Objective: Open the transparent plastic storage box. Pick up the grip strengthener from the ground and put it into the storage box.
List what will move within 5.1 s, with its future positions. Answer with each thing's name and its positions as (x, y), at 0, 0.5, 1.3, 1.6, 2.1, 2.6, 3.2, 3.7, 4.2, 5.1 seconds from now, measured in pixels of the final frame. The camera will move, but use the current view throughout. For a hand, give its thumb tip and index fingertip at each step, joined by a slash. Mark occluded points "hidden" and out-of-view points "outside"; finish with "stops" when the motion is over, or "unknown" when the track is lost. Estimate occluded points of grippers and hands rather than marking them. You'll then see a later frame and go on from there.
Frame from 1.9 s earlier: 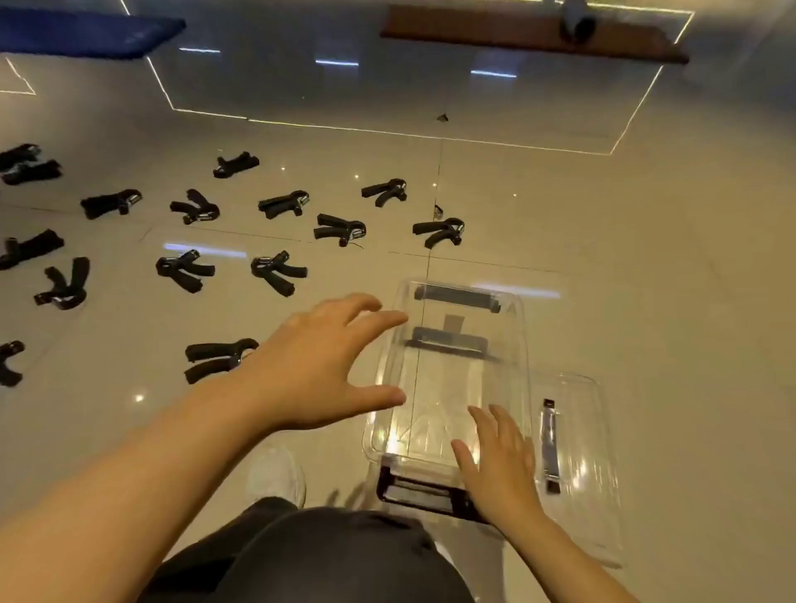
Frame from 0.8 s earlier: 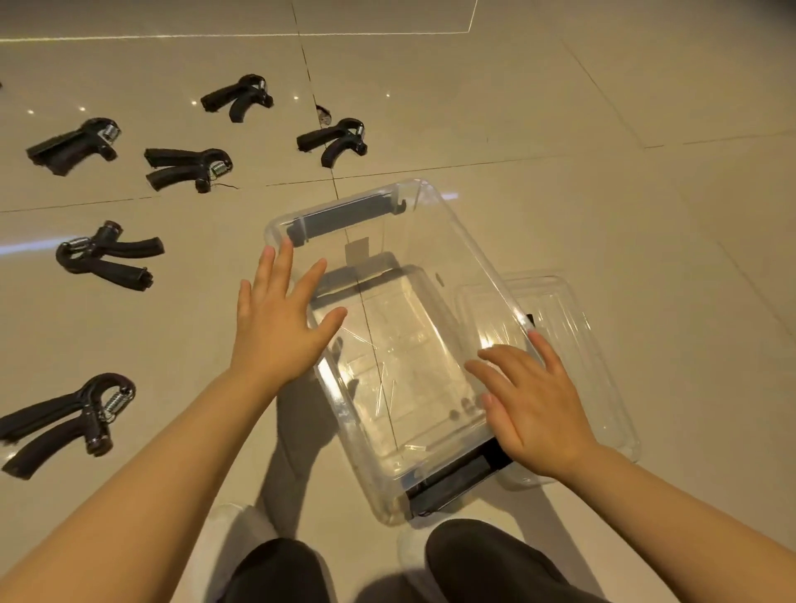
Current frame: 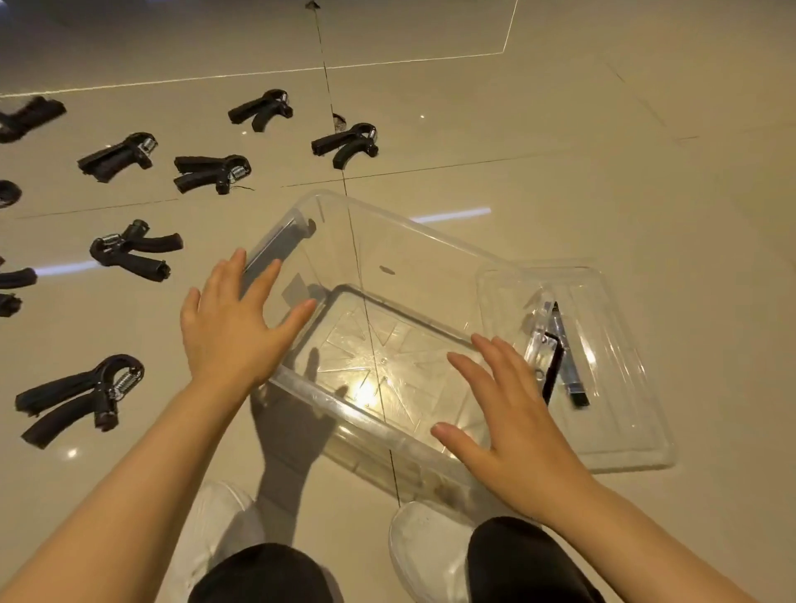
transparent plastic storage box: (392, 354) (429, 331) (482, 317) stops
black grip strengthener: (85, 395) (85, 395) (85, 395) (85, 395) (85, 395) (85, 395) (85, 395) (85, 395) (91, 393) (56, 388)
black grip strengthener: (134, 250) (134, 250) (134, 250) (134, 250) (134, 250) (134, 250) (134, 250) (134, 250) (147, 259) (136, 279)
left hand: (308, 296)/(272, 253) (440, 382)/(402, 328) (480, 409)/(462, 328) (39, 297)/(70, 204) outside outside outside (32, 404)/(38, 367) (29, 451)/(54, 382) (1, 429)/(18, 374)
right hand: (438, 423)/(444, 347) (578, 320)/(587, 267) (560, 341)/(575, 270) (318, 276)/(286, 136) outside outside outside (90, 294)/(101, 246) (146, 289)/(168, 246) (119, 309)/(161, 269)

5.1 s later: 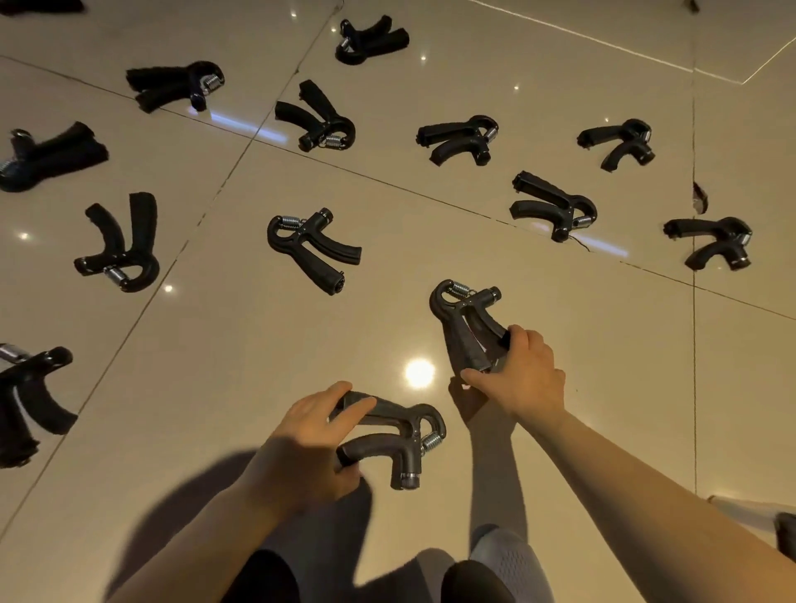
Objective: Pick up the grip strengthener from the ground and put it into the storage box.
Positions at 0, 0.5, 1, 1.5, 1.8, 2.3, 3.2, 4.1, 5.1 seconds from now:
black grip strengthener: (392, 435) (496, 542) hidden hidden hidden hidden hidden hidden outside
black grip strengthener: (468, 323) outside hidden hidden hidden hidden hidden hidden outside
left hand: (351, 472)/(367, 405) (565, 589)/(517, 384) unknown
right hand: (463, 368)/(507, 333) (788, 497)/outside unknown

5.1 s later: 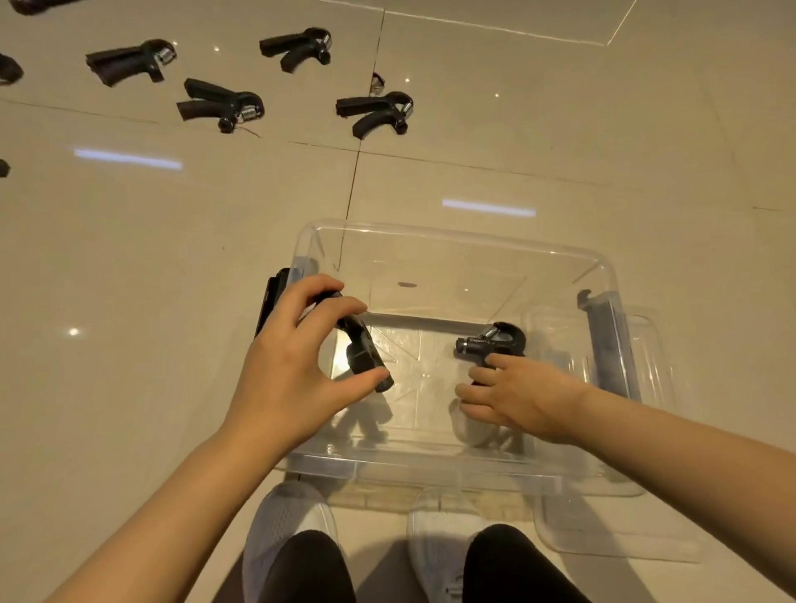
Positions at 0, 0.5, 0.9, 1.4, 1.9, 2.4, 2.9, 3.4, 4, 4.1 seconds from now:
black grip strengthener: (361, 346) (366, 347) (371, 352) (374, 355) (375, 337) (387, 330) (419, 372) stops
black grip strengthener: (495, 351) (493, 351) (492, 351) (494, 365) stops
left hand: (388, 370)/(364, 313) (388, 370)/(366, 312) (393, 377)/(372, 325) (394, 384)/(369, 329) (402, 375)/(363, 302) (391, 364)/(359, 282) (382, 391)/(354, 309) (385, 391)/(354, 317) stops
right hand: (516, 405)/(451, 393) (497, 403)/(445, 392) (506, 407)/(454, 390) (511, 398)/(467, 372) (385, 365)/(385, 329) (412, 330)/(403, 310) (444, 329)/(448, 304) (449, 387)/(396, 371) (430, 380)/(394, 371) (424, 385)/(395, 372)

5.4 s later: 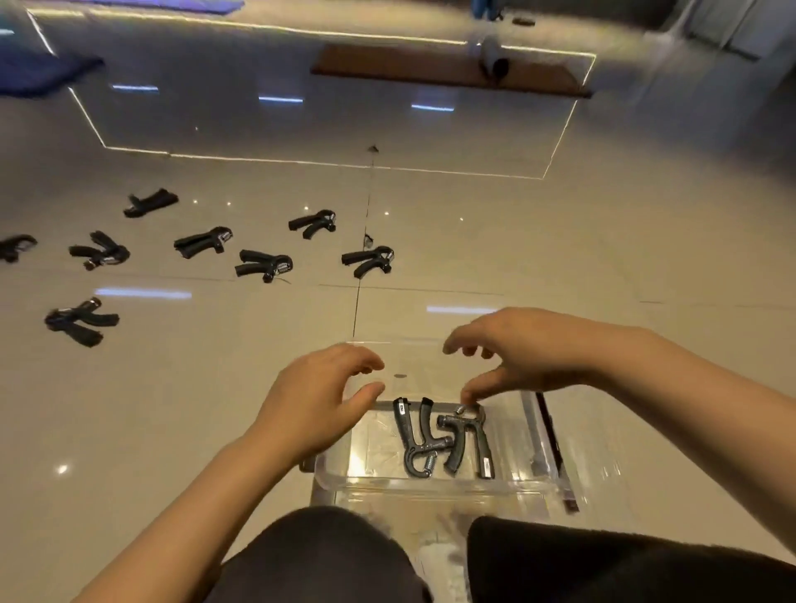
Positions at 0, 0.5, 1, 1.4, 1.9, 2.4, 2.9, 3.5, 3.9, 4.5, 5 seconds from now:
black grip strengthener: (81, 321) (81, 321) (81, 321) (81, 321) (81, 321) (81, 321) (81, 321) (81, 321) (92, 325) (59, 394) (46, 389)
left hand: (391, 377)/(388, 354) (367, 503)/(331, 409) outside outside outside outside outside outside outside outside outside
right hand: (454, 396)/(433, 345) (374, 429)/(369, 381) outside outside outside outside outside (15, 360)/(45, 332) (75, 342)/(108, 317) (46, 430)/(76, 389) (30, 417)/(63, 385)

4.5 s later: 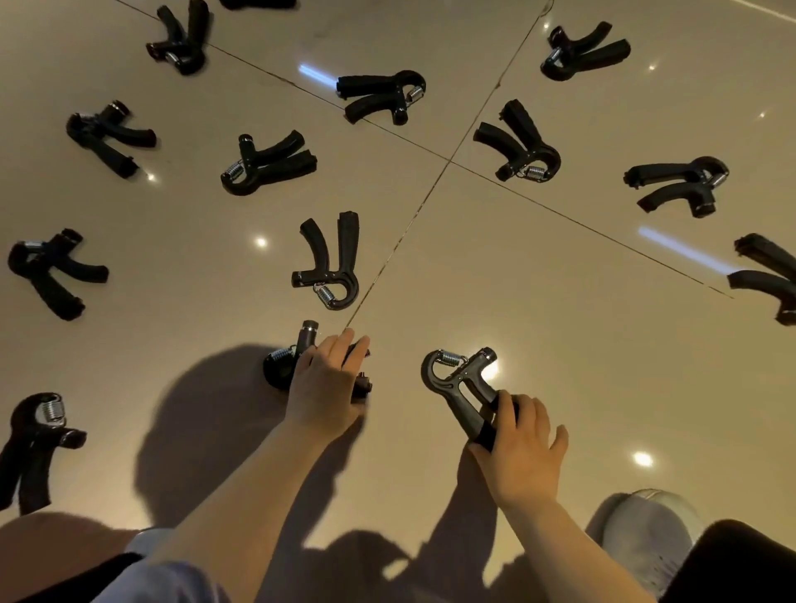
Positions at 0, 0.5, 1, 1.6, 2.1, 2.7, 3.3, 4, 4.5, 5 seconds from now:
black grip strengthener: (465, 390) (462, 389) (581, 600) hidden hidden hidden hidden hidden outside outside
black grip strengthener: (311, 367) (301, 417) (396, 591) hidden hidden hidden hidden hidden outside outside
left hand: (363, 408)/(364, 343) (335, 494)/(360, 415) outside/(439, 569) unknown
right hand: (473, 463)/(503, 412) (469, 451)/(497, 407) outside/(648, 511) unknown

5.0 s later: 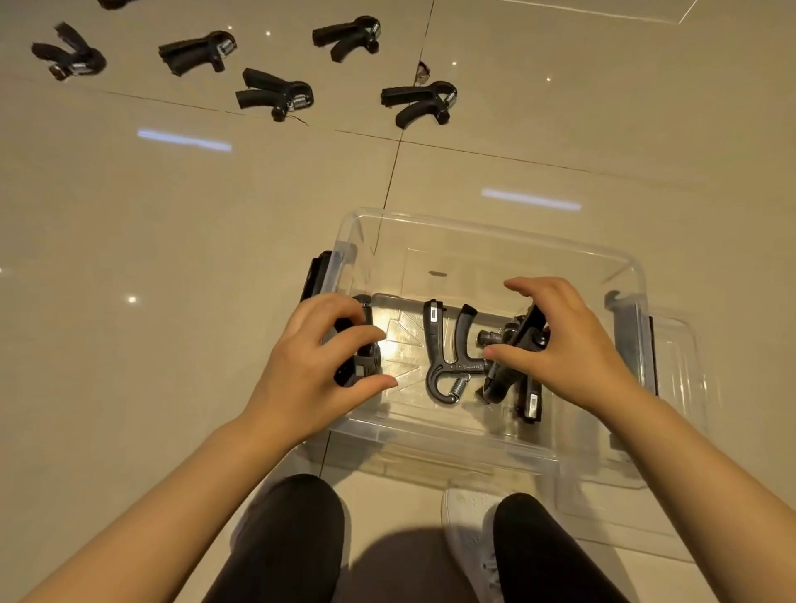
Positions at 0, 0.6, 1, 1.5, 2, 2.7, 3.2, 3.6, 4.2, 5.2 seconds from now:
black grip strengthener: (516, 352) (508, 350) (401, 305) (384, 351) (393, 346) (394, 350) (393, 351) (396, 356) (397, 356) (387, 348)
black grip strengthener: (356, 346) (354, 346) (276, 292) (232, 335) (283, 353) stops
left hand: (396, 374)/(376, 335) (396, 359)/(372, 326) (309, 308)/(261, 267) (291, 333)/(267, 302) (335, 366)/(325, 317) stops
right hand: (483, 349)/(502, 274) (495, 382)/(476, 286) (425, 347)/(372, 306) (400, 382)/(337, 378) (420, 394)/(368, 383) (411, 398)/(390, 381) (390, 404)/(378, 371) (388, 398)/(377, 373) (403, 384)/(372, 374) (409, 341)/(404, 314)

